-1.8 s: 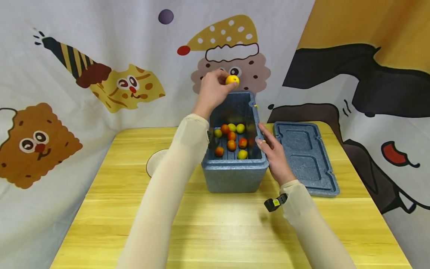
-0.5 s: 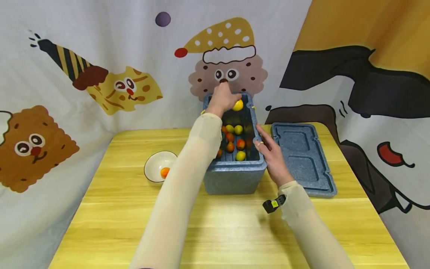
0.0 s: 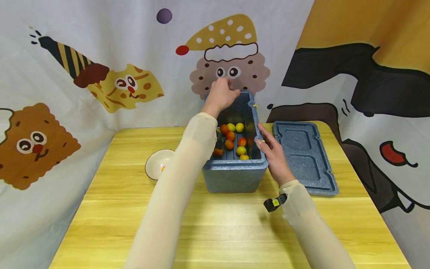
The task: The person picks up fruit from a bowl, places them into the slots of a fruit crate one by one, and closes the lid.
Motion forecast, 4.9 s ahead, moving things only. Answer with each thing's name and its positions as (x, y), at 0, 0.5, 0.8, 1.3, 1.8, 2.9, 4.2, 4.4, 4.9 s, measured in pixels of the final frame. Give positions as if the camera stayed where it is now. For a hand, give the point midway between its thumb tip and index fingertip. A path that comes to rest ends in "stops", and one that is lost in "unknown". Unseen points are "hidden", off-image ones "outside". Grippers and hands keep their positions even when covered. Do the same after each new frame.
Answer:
small orange-red fruit: (163, 169) (163, 169) (163, 169) (163, 169) (163, 169) (167, 171) (166, 170) (164, 168) (167, 150)
left hand: (238, 86) (225, 92) (206, 105) (181, 130) (170, 150) (170, 169) (168, 169) (166, 167) (170, 149)

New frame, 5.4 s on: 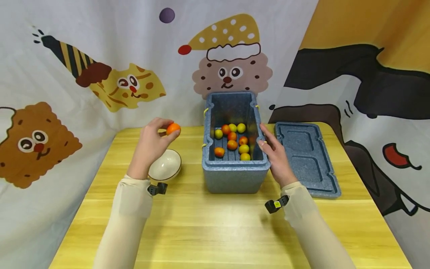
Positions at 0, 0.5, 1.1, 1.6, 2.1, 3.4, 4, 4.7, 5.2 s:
small orange-red fruit: (173, 129) (182, 119) (201, 102) (219, 93) (227, 95) hidden (227, 138) stops
left hand: (178, 129) (187, 118) (207, 100) (223, 90) (232, 91) (229, 93) (229, 95) (219, 116) (216, 133)

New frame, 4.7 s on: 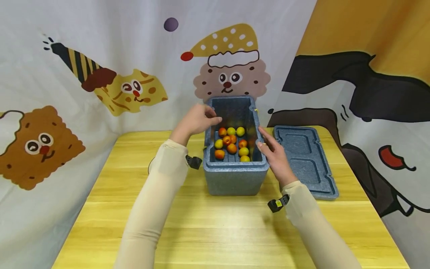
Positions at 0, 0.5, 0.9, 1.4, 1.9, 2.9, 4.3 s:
blue-gray foam crate lid: (304, 160) (304, 160) (304, 160) (304, 160) (304, 160) (304, 160) (331, 152)
left hand: (220, 118) (217, 135) (266, 165) (297, 166) (288, 163) (282, 165) (303, 153)
right hand: (260, 135) (271, 138) (299, 149) (327, 159) (340, 165) (336, 170) (371, 164)

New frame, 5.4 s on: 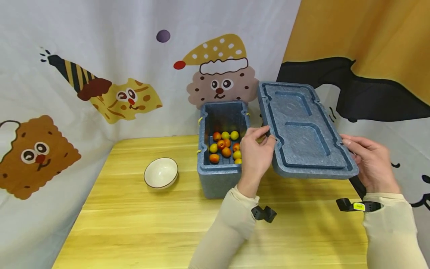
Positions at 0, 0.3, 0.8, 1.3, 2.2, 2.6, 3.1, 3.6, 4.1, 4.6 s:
blue-gray foam crate lid: (302, 127) (286, 124) (254, 122) (233, 123) (224, 117) (226, 107) (229, 90) (243, 99) (252, 110) (229, 120)
left hand: (273, 131) (255, 131) (222, 128) (202, 130) (193, 127) (193, 121) (193, 113) (196, 119) stops
right hand: (345, 139) (329, 132) (294, 130) (271, 129) (258, 124) (263, 119) (271, 112) (278, 116) (285, 107) (270, 117)

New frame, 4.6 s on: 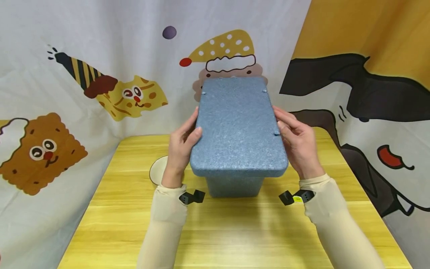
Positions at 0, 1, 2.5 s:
blue-gray foam crate lid: (237, 120) (236, 117) (234, 128)
left hand: (199, 117) (206, 116) (207, 126)
right hand: (279, 116) (271, 119) (262, 125)

